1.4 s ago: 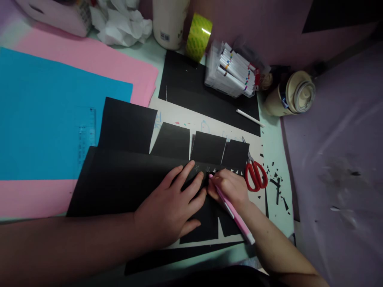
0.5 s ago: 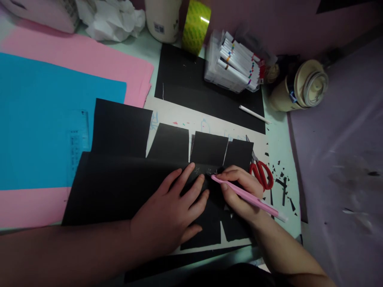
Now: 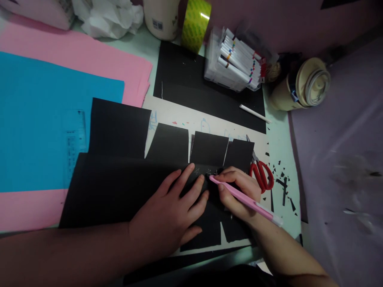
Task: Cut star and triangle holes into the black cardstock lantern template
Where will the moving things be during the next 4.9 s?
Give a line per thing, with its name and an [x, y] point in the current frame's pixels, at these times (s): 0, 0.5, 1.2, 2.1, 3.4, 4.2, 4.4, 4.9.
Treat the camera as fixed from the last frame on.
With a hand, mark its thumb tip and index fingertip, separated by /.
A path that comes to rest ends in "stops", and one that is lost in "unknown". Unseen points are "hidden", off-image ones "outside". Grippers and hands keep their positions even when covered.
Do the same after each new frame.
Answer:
pink craft knife: [245, 199] [244, 199] [244, 197] [245, 192] [245, 183] [249, 183] [248, 185] [245, 188]
right hand: [219, 186]/[217, 184] [218, 186]/[216, 182] [218, 182]/[216, 182] [221, 180]/[219, 183] [224, 178]/[225, 186] [233, 178]/[226, 182] [233, 180]/[224, 181] [229, 184]/[224, 186]

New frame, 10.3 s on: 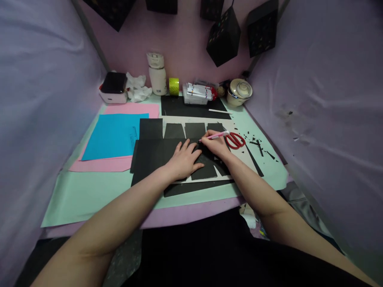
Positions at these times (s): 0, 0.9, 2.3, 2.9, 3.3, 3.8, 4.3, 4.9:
right hand: [203, 139]/[205, 142] [202, 140]/[204, 142] [203, 134]/[202, 130] [201, 136]/[204, 136] stops

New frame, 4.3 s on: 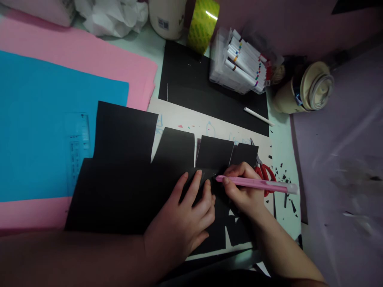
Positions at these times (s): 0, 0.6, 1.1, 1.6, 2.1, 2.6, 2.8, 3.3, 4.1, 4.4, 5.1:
pink craft knife: [256, 183] [257, 184] [255, 184] [255, 186] [254, 184] [256, 184] [256, 183] [259, 178] [255, 178] [280, 190] [253, 184]
left hand: [211, 233]/[213, 199] [211, 232]/[213, 200] [211, 233]/[213, 199] [211, 233]/[213, 199] [211, 233]/[213, 199] [212, 232]/[215, 199] [211, 232]/[214, 199] [209, 231]/[213, 199] [206, 192]/[208, 172] stops
right hand: [222, 178]/[232, 182] [224, 178]/[233, 182] [221, 179]/[231, 182] [223, 178]/[232, 182] [222, 179]/[230, 182] [223, 177]/[232, 181] [224, 177]/[233, 182] [230, 173]/[237, 179] [231, 177]/[236, 179] [245, 192]/[247, 187] [230, 181]/[234, 186]

